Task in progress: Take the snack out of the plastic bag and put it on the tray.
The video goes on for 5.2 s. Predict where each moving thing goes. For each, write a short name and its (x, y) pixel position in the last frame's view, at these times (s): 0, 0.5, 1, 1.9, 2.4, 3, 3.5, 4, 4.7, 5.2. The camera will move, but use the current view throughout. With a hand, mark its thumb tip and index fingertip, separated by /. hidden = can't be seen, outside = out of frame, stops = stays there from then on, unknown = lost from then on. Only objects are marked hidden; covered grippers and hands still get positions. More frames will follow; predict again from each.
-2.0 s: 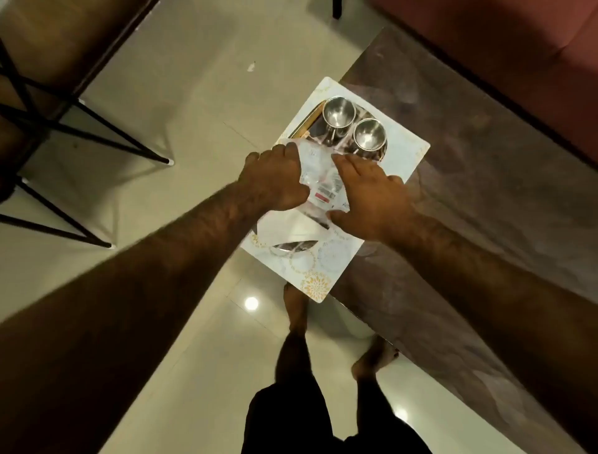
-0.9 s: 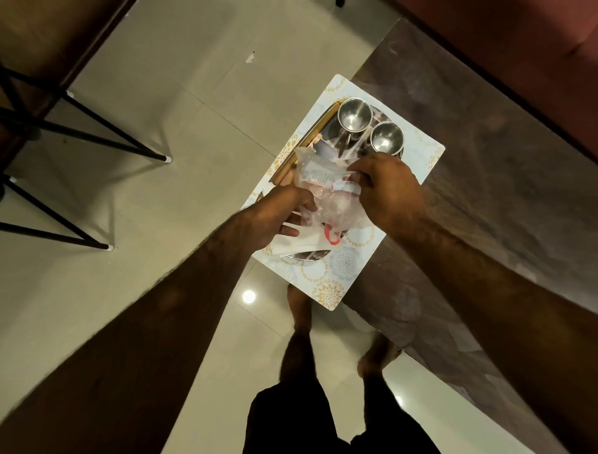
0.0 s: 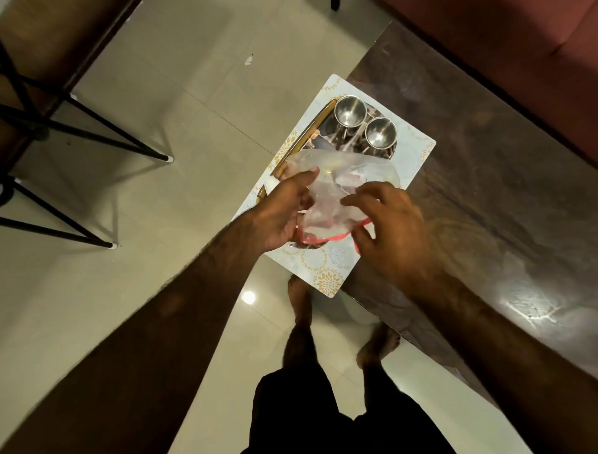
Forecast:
clear plastic bag with red rim: (338, 195) (352, 185) (366, 172) (337, 168) (361, 169) (339, 180) (349, 173) (343, 176) (338, 178) (335, 203)
pink snack packet: hidden hidden (346, 191) (341, 198) (336, 214) (332, 175) (469, 152) (427, 221) (416, 199) (416, 199)
orange Kurkure snack packet: hidden hidden (327, 187) (321, 188) (303, 191) (324, 188) (341, 185) (375, 194) (370, 192) (351, 176)
left hand: (319, 173)/(328, 195) (355, 193)/(333, 157) (304, 177)/(310, 171) (314, 188)/(319, 145) (303, 202)/(310, 143) (293, 197)/(311, 138) (288, 194)/(310, 131) (281, 197)/(313, 137) (274, 203)/(306, 139) (289, 198)/(316, 142)
right hand: (352, 227)/(345, 200) (369, 162)/(368, 146) (409, 163)/(405, 117) (350, 179)/(336, 154) (321, 203)/(324, 170) (335, 191)/(337, 141) (503, 167)/(540, 105) (442, 220)/(458, 195) (451, 202)/(454, 177) (342, 174)/(327, 165)

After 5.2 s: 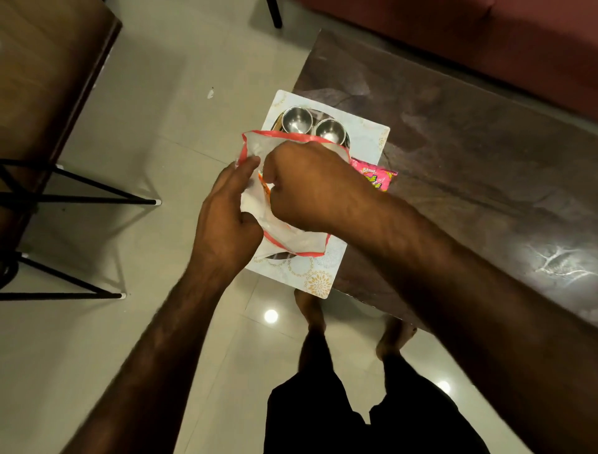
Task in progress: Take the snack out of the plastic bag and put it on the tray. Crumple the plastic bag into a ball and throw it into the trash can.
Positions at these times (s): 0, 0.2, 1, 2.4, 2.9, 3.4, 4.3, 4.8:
clear plastic bag with red rim: (285, 211) (293, 198) (268, 191) (283, 180) (277, 229) (337, 283) (427, 319) (451, 320)
orange Kurkure snack packet: (266, 187) (265, 176) (359, 149) (345, 234) stops
left hand: (241, 216)/(253, 160) (234, 227)/(250, 164) (231, 213)/(234, 155) (243, 212)/(242, 156) (277, 212)/(264, 183) (292, 265)/(295, 263) (441, 319)/(440, 300) (478, 353)/(469, 294)
right hand: (275, 184)/(263, 179) (268, 212)/(271, 202) (378, 118)/(392, 60) (307, 247)/(330, 163) (293, 250)/(272, 218) (359, 313)/(400, 220) (425, 320)/(431, 301) (467, 315)/(476, 319)

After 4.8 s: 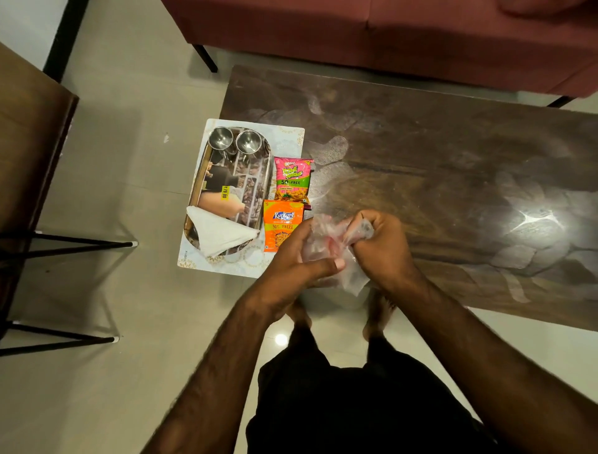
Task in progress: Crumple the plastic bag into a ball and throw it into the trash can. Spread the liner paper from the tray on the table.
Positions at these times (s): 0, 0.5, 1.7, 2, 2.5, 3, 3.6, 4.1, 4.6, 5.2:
clear plastic bag with red rim: (335, 248) (313, 244) (416, 213) (496, 200) outside outside outside hidden hidden hidden
left hand: (343, 259)/(334, 222) (302, 244)/(312, 227) (416, 211)/(421, 196) (505, 203)/(518, 195) outside outside (572, 247)/(584, 251) (560, 222)/(585, 224) (434, 205)/(445, 203) (255, 230)/(261, 226)
right hand: (347, 242)/(342, 238) (327, 248)/(337, 199) (423, 210)/(435, 181) (495, 212)/(525, 174) outside outside outside outside (488, 209)/(496, 188) (311, 215)/(303, 200)

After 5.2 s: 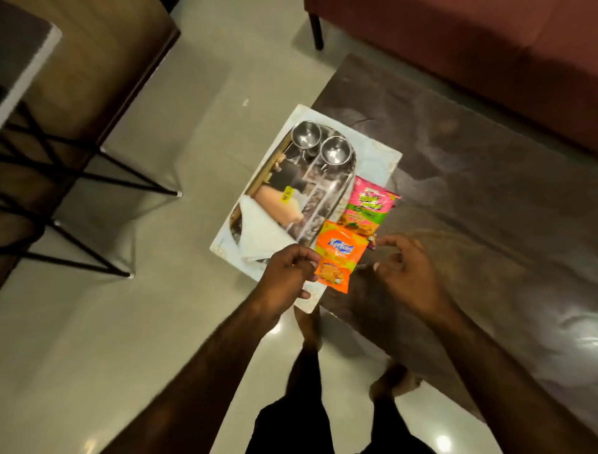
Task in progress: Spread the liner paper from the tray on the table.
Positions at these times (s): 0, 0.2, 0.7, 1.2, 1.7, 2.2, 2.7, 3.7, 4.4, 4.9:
pink snack packet: (368, 208) (368, 208) (368, 208) (368, 208) (368, 208) (369, 209) (330, 214) (312, 202) (334, 208) (332, 205)
orange Kurkure snack packet: (337, 256) (337, 256) (337, 254) (341, 264) (292, 200) (281, 184) (281, 184) (277, 188) (296, 192) (296, 184)
white liner with gold floral pattern: (306, 208) (306, 208) (306, 208) (306, 208) (306, 208) (306, 208) (306, 208) (309, 207) (264, 178) (229, 150)
steel tray: (293, 195) (293, 195) (293, 195) (293, 195) (293, 195) (293, 195) (293, 195) (295, 194) (317, 200) (317, 198)
small steel cup: (306, 136) (306, 136) (306, 136) (306, 136) (306, 136) (306, 136) (306, 136) (306, 136) (331, 140) (337, 140)
small steel cup: (335, 151) (335, 151) (335, 151) (335, 151) (335, 151) (335, 151) (335, 151) (335, 151) (362, 153) (366, 154)
folded white napkin: (260, 234) (260, 234) (260, 234) (260, 234) (260, 234) (260, 234) (260, 234) (260, 234) (291, 245) (290, 240)
left hand: (310, 265)/(318, 263) (267, 262)/(275, 256) (266, 264)/(273, 261) (295, 250)/(296, 246) (288, 202)/(284, 191) (276, 184)/(259, 171) (271, 174)/(268, 174) (257, 182)/(253, 185) (229, 156)/(230, 153) (185, 124)/(189, 117)
right hand: (380, 270)/(377, 247) (337, 272)/(330, 249) (333, 262)/(353, 250) (333, 260)/(342, 255) (333, 202)/(341, 208) (363, 194)/(378, 198) (323, 203)/(345, 202) (311, 196)/(314, 201) (331, 200)/(331, 202) (333, 198)/(331, 202)

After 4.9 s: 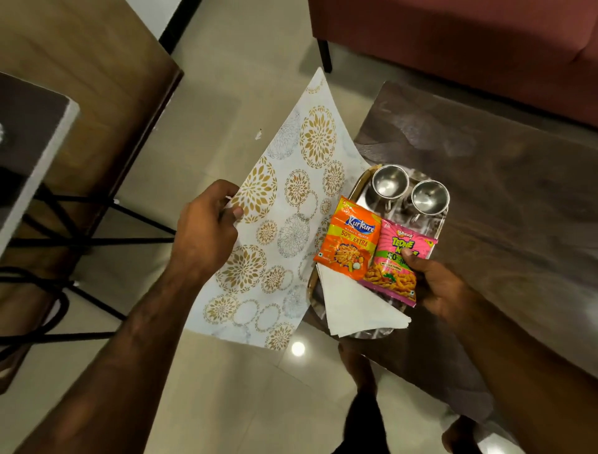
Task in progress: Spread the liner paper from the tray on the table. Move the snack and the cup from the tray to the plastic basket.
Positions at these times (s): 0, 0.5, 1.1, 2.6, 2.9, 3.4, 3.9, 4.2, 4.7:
white liner with gold floral pattern: (282, 220) (245, 181) (318, 219) outside outside outside outside outside outside
left hand: (236, 203)/(239, 195) (166, 147)/(175, 135) (171, 156)/(199, 139) outside outside outside outside outside (458, 290)/(457, 271)
right hand: (399, 253)/(395, 255) (429, 214)/(449, 192) (496, 186)/(485, 140) outside outside outside outside outside (568, 340)/(555, 321)

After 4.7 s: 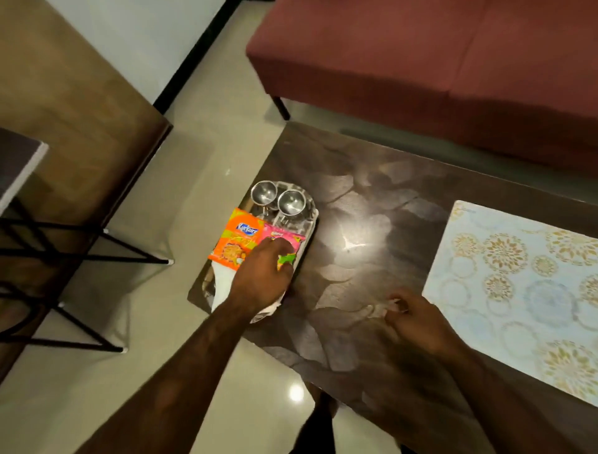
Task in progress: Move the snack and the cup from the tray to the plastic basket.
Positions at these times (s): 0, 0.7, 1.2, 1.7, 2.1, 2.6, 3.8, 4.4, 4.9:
pink snack packet: (283, 242) (283, 242) (289, 256) (334, 263) (334, 269) (335, 268) (268, 247) (255, 227) (255, 227)
orange Kurkure snack packet: (237, 240) (237, 240) (251, 243) (295, 251) (297, 259) (299, 259) (223, 238) (216, 238) (216, 238)
steel tray: (262, 251) (265, 253) (276, 255) (319, 262) (317, 267) stops
small steel cup: (263, 194) (263, 194) (271, 193) (312, 199) (309, 207) (307, 207) (307, 207) (307, 207) (316, 207)
small steel cup: (292, 203) (292, 203) (301, 202) (347, 207) (343, 214) stops
folded white napkin: (224, 284) (224, 284) (253, 303) (296, 311) (301, 316) stops
left hand: (285, 266)/(289, 253) (218, 258)/(226, 262) (224, 263)/(228, 266) (205, 267)/(204, 262) (203, 266)/(205, 258) (217, 254)/(218, 244) (211, 247)/(219, 243) (282, 229)/(278, 206) (317, 227)/(313, 191)
right hand: (385, 311)/(382, 297) (287, 277)/(288, 269) (305, 274)/(297, 269) (347, 285)/(342, 274) (348, 287)/(341, 276) (344, 285)/(346, 279) (258, 242)/(268, 241) (343, 235)/(360, 218) (331, 229)/(350, 205)

